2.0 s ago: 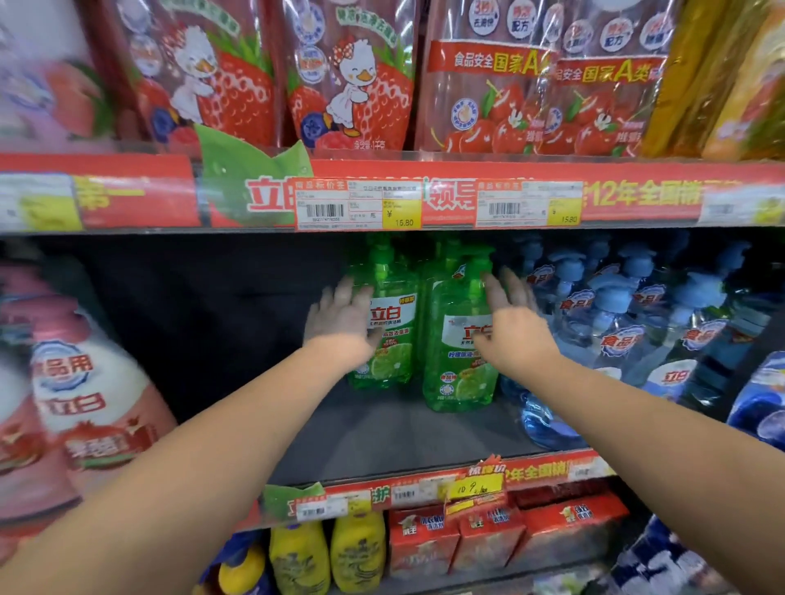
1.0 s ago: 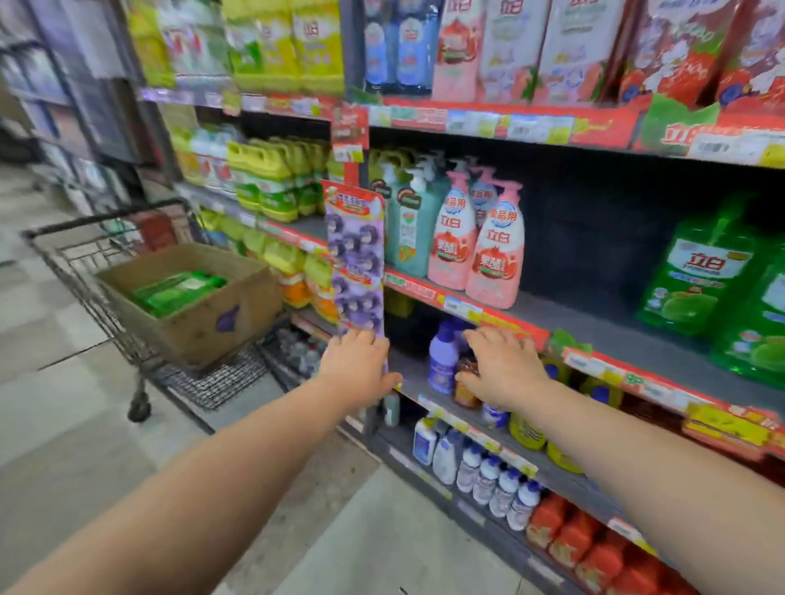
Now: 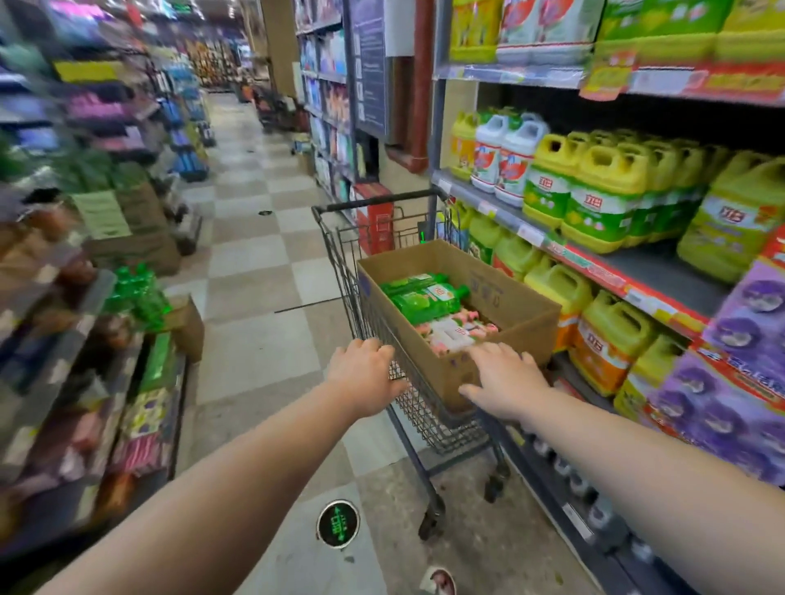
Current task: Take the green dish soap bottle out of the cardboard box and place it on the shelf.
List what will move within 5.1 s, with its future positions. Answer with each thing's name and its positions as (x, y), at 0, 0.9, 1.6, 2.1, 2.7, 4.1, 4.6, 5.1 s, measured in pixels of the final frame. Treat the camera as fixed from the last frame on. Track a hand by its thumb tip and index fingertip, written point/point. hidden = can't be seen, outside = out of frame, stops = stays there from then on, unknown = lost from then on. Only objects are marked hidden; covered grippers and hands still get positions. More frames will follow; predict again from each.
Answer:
green dish soap pump bottle: hidden (473, 371) (473, 371) (470, 370) (469, 337) (574, 559) outside hidden
left hand: (408, 381)/(386, 358) (450, 289)/(445, 279) (464, 335)/(472, 331) (458, 348)/(469, 342) (459, 327)/(466, 332) (541, 531)/(563, 514) outside unknown
right hand: (455, 381)/(465, 347) (477, 297)/(490, 292) (471, 348)/(501, 357) (470, 350)/(477, 361) (469, 312)/(482, 325) (592, 520)/(634, 557) unknown

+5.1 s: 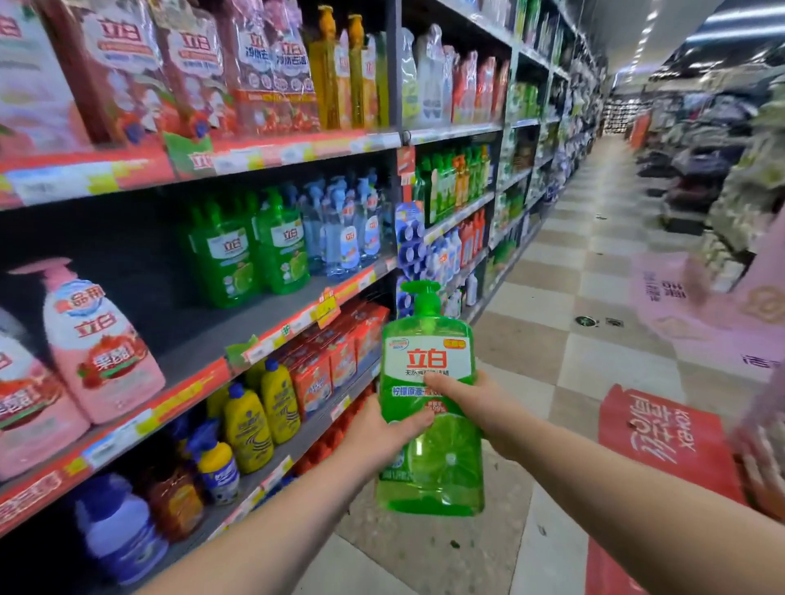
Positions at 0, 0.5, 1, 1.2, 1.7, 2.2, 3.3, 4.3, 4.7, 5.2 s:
green dish soap pump bottle: (428, 409) (417, 308) (324, 281) (290, 266) (256, 260) (251, 260) (246, 257) (275, 246) (275, 246) hidden
left hand: (433, 411)/(421, 397) (420, 310)/(405, 305) (326, 281)/(311, 285) (296, 278)/(273, 277) (267, 285)/(229, 278) (262, 284)/(223, 277) (259, 280)/(212, 268) (303, 341)/(264, 339) (284, 460)/(225, 488) unknown
right hand: (419, 380)/(422, 376) (404, 295)/(400, 293) (312, 270)/(309, 271) (285, 263)/(282, 258) (263, 270)/(256, 262) (258, 251)/(243, 223) (253, 248)/(238, 214) (317, 317)/(288, 296) (308, 400)/(261, 382) outside

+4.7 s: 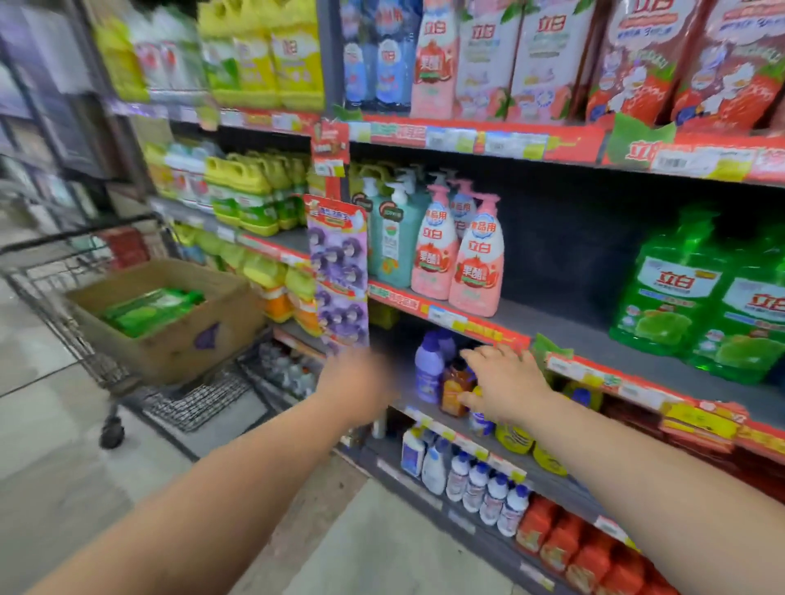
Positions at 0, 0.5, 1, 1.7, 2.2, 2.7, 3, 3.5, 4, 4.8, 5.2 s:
green dish soap pump bottle: (162, 314) (162, 314) (162, 314) (162, 314) (162, 314) (160, 315) (159, 316) (152, 305) (155, 269) (129, 352) (222, 398)
left hand: (399, 390)/(377, 359) (128, 373)/(112, 351) (46, 352)/(33, 335) (92, 285)/(85, 275) (134, 293)/(136, 286) (149, 312)/(157, 301) (148, 310)/(156, 301) (146, 302)/(155, 300) (153, 268)/(165, 265) (122, 354)/(138, 341) (213, 397)/(251, 383)
right hand: (454, 391)/(460, 348) (177, 366)/(194, 329) (91, 343)/(110, 317) (133, 287)/(145, 275) (160, 291)/(176, 289) (167, 304)/(187, 314) (165, 304)/(181, 317) (153, 293)/(168, 295) (157, 253)/(177, 254) (134, 326)/(168, 338) (226, 367)/(262, 386)

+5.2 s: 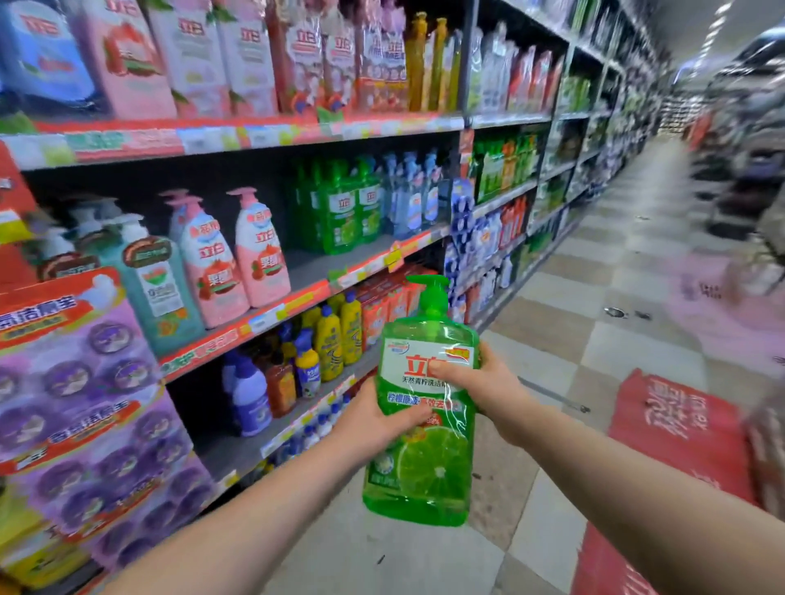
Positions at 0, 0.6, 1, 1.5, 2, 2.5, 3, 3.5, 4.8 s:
green dish soap pump bottle: (423, 412) (451, 292) (454, 241) (400, 202) (380, 205) (383, 206) (384, 207) (384, 207) hidden
left hand: (431, 409)/(412, 383) (455, 293)/(441, 280) (457, 240)/(438, 235) (402, 211)/(382, 204) (384, 219)/(369, 211) (385, 218)/(371, 211) (381, 215)/(359, 209) (371, 260)/(345, 254) outside
right hand: (425, 368)/(441, 346) (453, 269)/(457, 260) (452, 222)/(450, 213) (401, 193)/(400, 178) (386, 204)/(381, 189) (386, 204)/(388, 192) (393, 195)/(386, 170) (383, 240)/(360, 226) outside

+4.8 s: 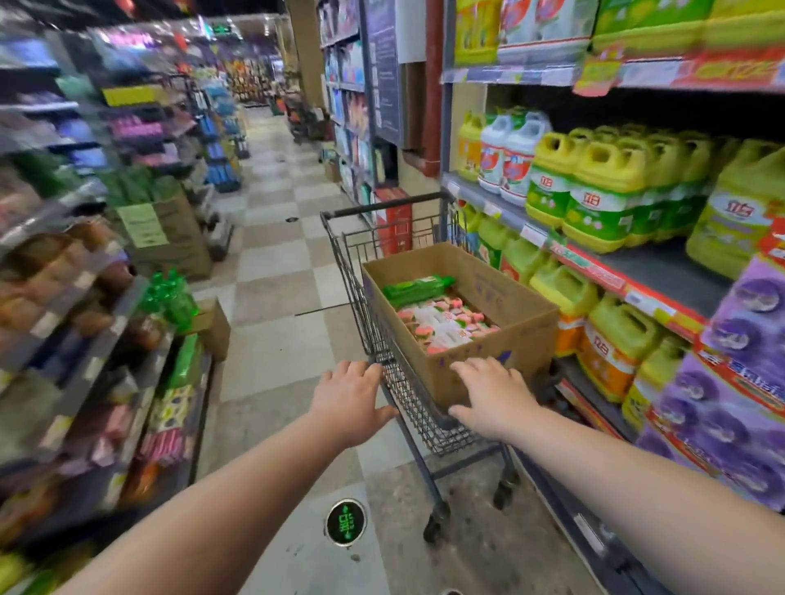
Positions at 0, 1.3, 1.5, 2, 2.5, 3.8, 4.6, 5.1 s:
green dish soap pump bottle: (416, 291) (416, 291) (416, 291) (416, 291) (417, 302) (406, 255) (399, 538) outside
left hand: (398, 403)/(380, 362) (375, 256)/(377, 242) (385, 257)/(388, 246) (401, 274)/(400, 270) (411, 284)/(407, 283) (399, 247)/(403, 247) (376, 515)/(404, 536) outside
right hand: (445, 403)/(450, 359) (404, 278)/(416, 266) (412, 275)/(426, 269) (425, 277)/(444, 286) (424, 278)/(437, 300) (423, 237)/(444, 248) (444, 549)/outside unknown

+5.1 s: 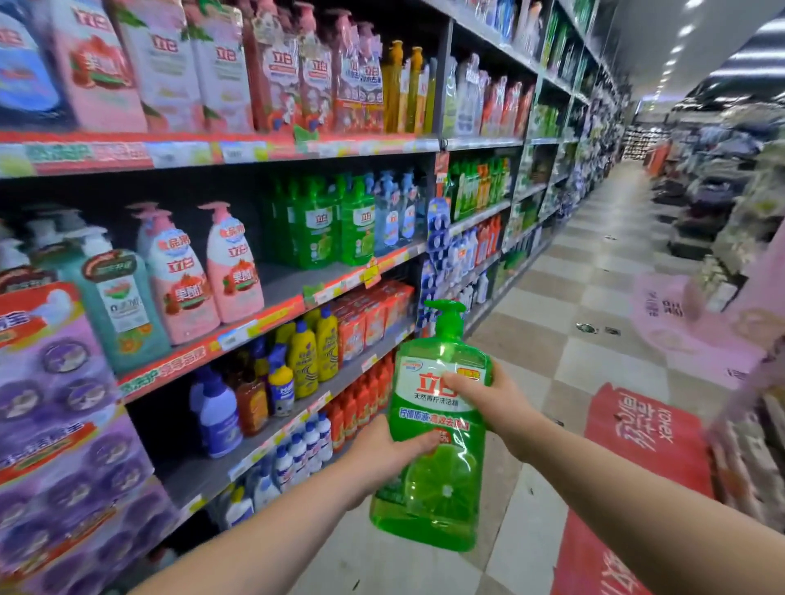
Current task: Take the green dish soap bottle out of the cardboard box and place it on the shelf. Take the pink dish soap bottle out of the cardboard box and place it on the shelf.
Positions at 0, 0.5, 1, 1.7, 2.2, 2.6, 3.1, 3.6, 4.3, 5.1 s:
green dish soap pump bottle: (434, 434) (410, 308) (380, 234) (331, 225) (340, 222) (355, 212) (355, 212) hidden hidden hidden
left hand: (442, 434)/(429, 425) (414, 309)/(406, 306) (386, 249)/(362, 250) (336, 248)/(311, 243) (341, 245)/(313, 242) (325, 246)/(299, 244) (295, 311)/(261, 309) (189, 594)/outside unknown
right hand: (439, 379)/(453, 366) (412, 280)/(421, 275) (375, 222)/(376, 204) (335, 223)/(333, 207) (340, 222)/(339, 207) (339, 207)/(331, 174) (308, 272)/(279, 257) (213, 489)/(131, 492) outside outside

